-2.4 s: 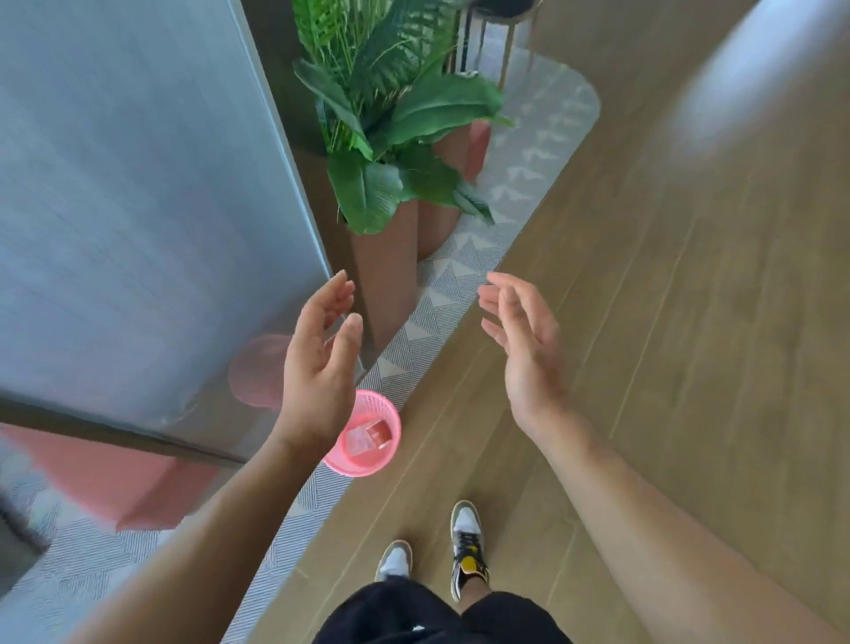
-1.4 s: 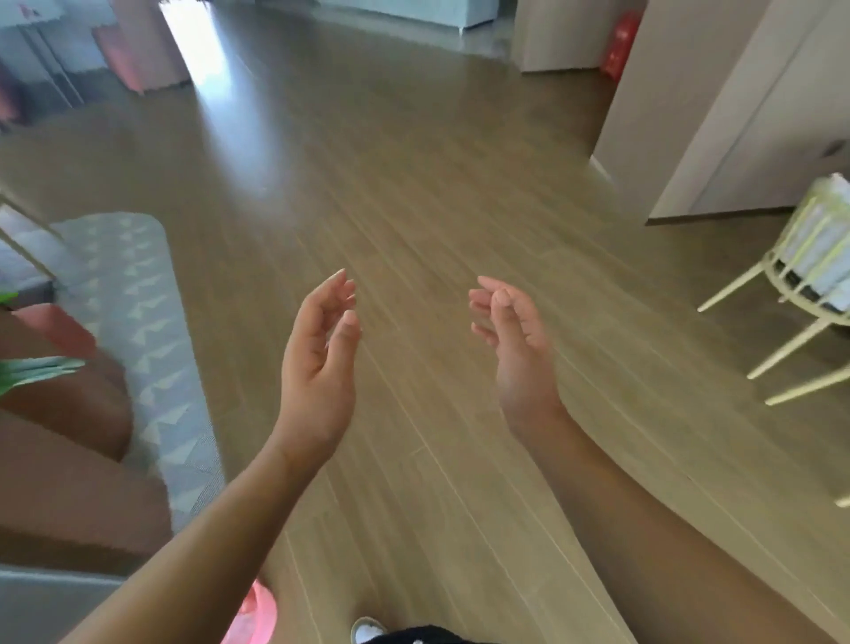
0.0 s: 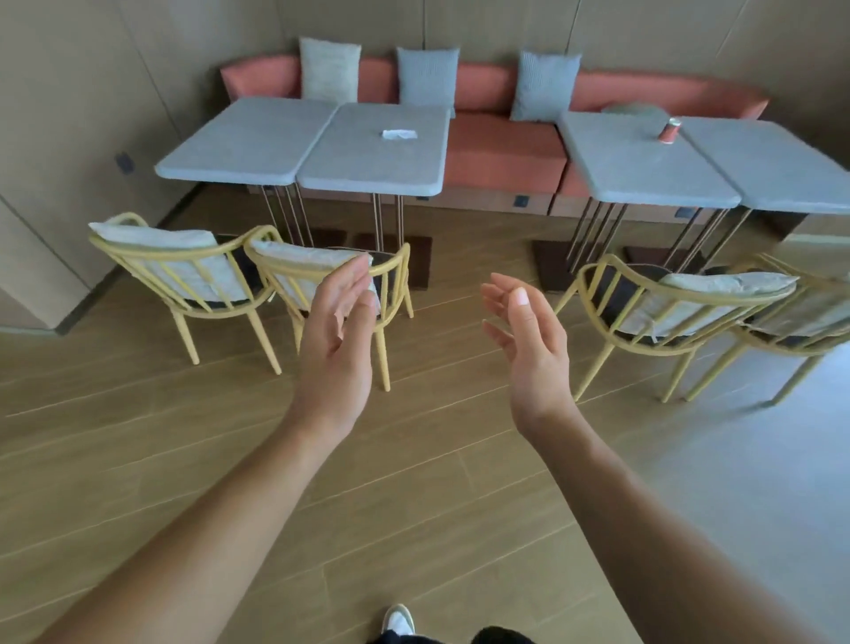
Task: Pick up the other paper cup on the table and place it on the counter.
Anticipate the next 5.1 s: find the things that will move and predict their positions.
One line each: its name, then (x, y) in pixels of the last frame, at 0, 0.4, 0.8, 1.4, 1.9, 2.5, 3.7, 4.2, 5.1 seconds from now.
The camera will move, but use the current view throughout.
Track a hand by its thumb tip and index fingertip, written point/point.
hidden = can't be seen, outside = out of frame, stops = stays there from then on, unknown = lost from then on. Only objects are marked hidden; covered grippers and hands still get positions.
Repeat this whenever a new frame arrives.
red paper cup: (669, 130) (669, 130) (669, 130) (669, 130) (669, 130) (669, 130) (669, 130) (676, 130) (702, 75)
left hand: (368, 290)/(370, 256) (476, 193)/(477, 178) (542, 108)/(539, 100) (551, 60)/(553, 57) (561, 29)/(565, 28) (627, 30)/(628, 32) (682, 104)/(682, 97) (676, 134)/(682, 124) (709, 68)/(715, 73)
right hand: (518, 291)/(488, 276) (576, 201)/(554, 197) (621, 109)/(601, 110) (619, 62)/(605, 66) (615, 40)/(605, 42) (672, 46)/(666, 48) (703, 88)/(701, 96) (701, 105)/(700, 114) (717, 73)/(720, 87)

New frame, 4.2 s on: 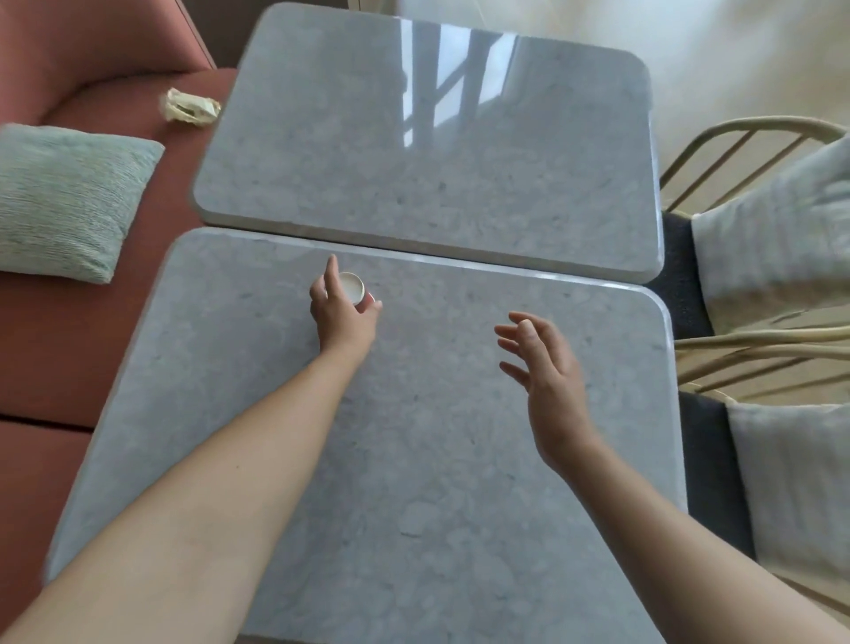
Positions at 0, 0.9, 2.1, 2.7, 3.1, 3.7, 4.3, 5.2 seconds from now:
red paper cup: (351, 291) (551, 359) hidden hidden hidden hidden hidden hidden
left hand: (375, 304)/(331, 262) (589, 350)/(531, 283) unknown
right hand: (523, 329)/(507, 319) (726, 382)/(674, 339) unknown

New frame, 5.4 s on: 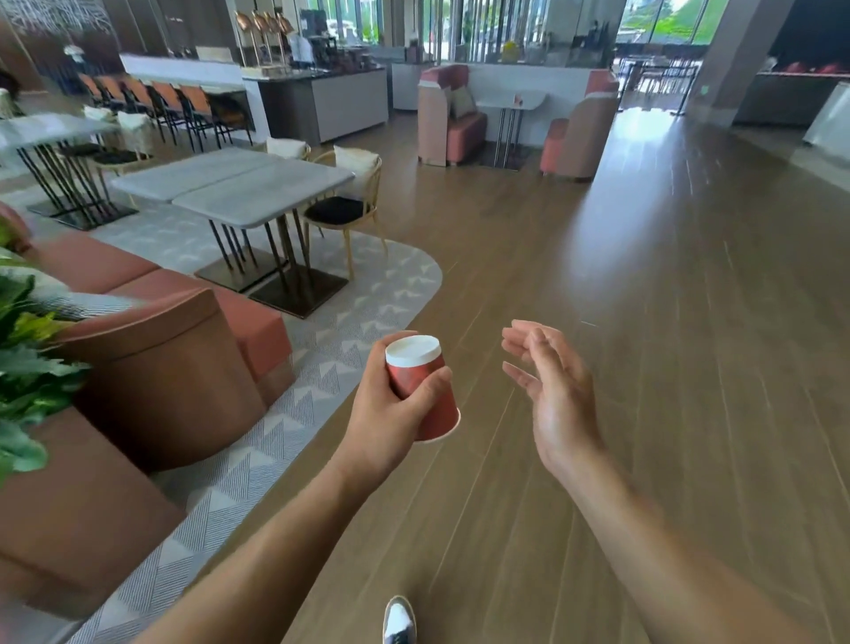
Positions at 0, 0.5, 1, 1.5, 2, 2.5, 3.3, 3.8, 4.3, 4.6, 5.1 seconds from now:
red paper cup: (422, 388) (409, 216) (446, 151) (438, 131) (424, 107) (431, 95) (410, 82) (405, 80) (399, 69) (389, 69) (375, 60)
left hand: (445, 371)/(419, 337) (421, 206)/(408, 195) (455, 144)/(443, 136) (446, 129)/(438, 117) (430, 104)/(423, 98) (436, 92)/(430, 88) (414, 79)/(409, 76) (408, 78)/(404, 75) (402, 67)/(398, 66) (392, 67)/(388, 65) (378, 59)/(374, 57)
right hand: (530, 330)/(509, 324) (471, 197)/(460, 199) (484, 139)/(478, 139) (471, 119)/(466, 120) (451, 96)/(448, 98) (455, 89)/(452, 89) (429, 76)/(427, 77) (421, 75)/(419, 77) (412, 65)/(410, 65) (401, 64)/(398, 65) (388, 56)/(386, 57)

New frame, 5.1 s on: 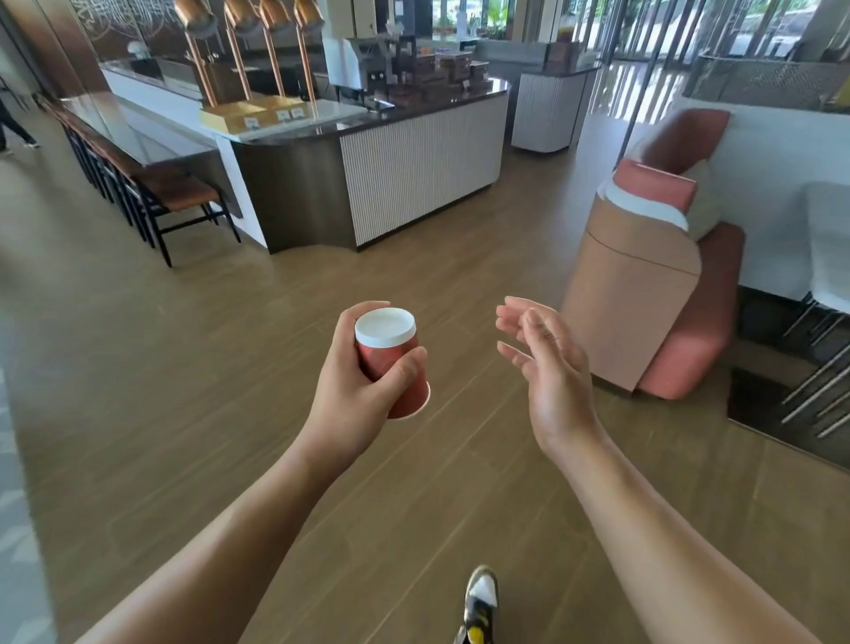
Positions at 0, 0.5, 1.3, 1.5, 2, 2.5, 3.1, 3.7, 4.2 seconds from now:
red paper cup: (392, 363) (427, 175) (385, 96) (392, 95) (409, 76) (404, 66) (417, 65) (422, 68) (425, 72)
left hand: (420, 355)/(393, 312) (441, 168)/(424, 152) (393, 89)/(383, 85) (400, 92)/(391, 83) (415, 75)/(409, 65) (410, 65)/(404, 57) (421, 66)/(416, 57) (425, 69)/(420, 61) (429, 71)/(421, 68)
right hand: (527, 314)/(502, 302) (492, 148)/(481, 147) (422, 82)/(417, 85) (424, 83)/(419, 86) (432, 65)/(428, 67) (424, 57)/(422, 59) (434, 56)/(431, 57) stops

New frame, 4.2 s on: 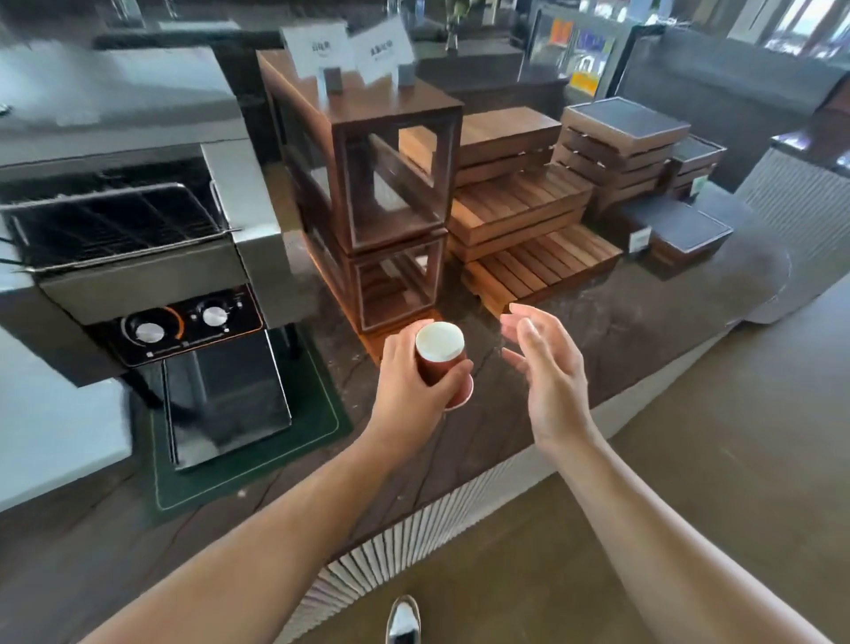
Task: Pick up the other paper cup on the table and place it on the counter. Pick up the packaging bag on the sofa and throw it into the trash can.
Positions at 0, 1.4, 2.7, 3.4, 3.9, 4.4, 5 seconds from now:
red paper cup: (444, 364) (472, 291) hidden hidden hidden hidden hidden
left hand: (470, 366)/(432, 325) (481, 293)/(444, 278) unknown
right hand: (521, 318)/(508, 307) (517, 227)/(502, 230) unknown

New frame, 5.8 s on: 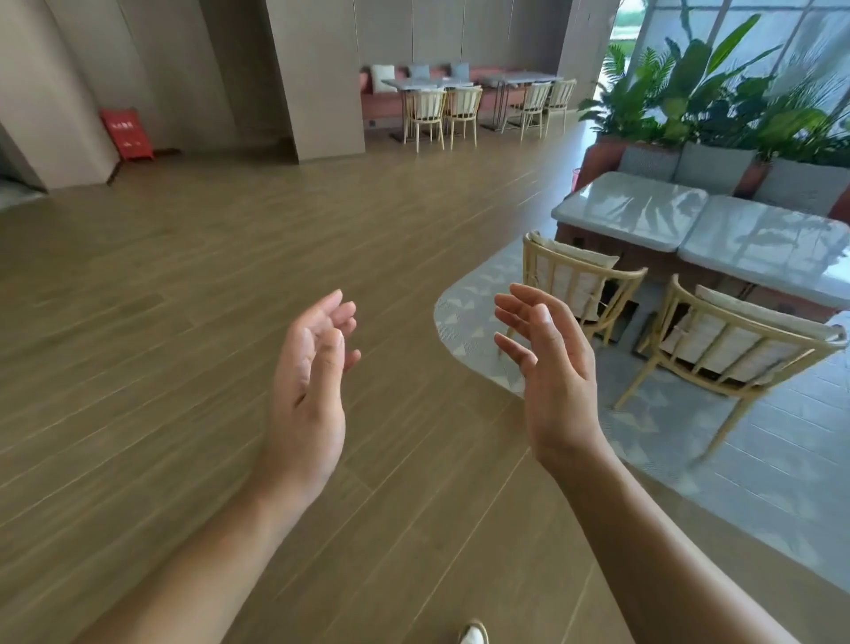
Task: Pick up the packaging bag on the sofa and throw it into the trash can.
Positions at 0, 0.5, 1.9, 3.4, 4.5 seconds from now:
left hand: (327, 325)/(341, 291) (420, 161)/(423, 150) (461, 75)/(462, 75) (498, 54)/(499, 53) (504, 44)/(505, 44)
right hand: (538, 306)/(513, 288) (508, 156)/(500, 155) (500, 81)/(497, 81) (523, 55)/(521, 55) (522, 46)/(521, 46)

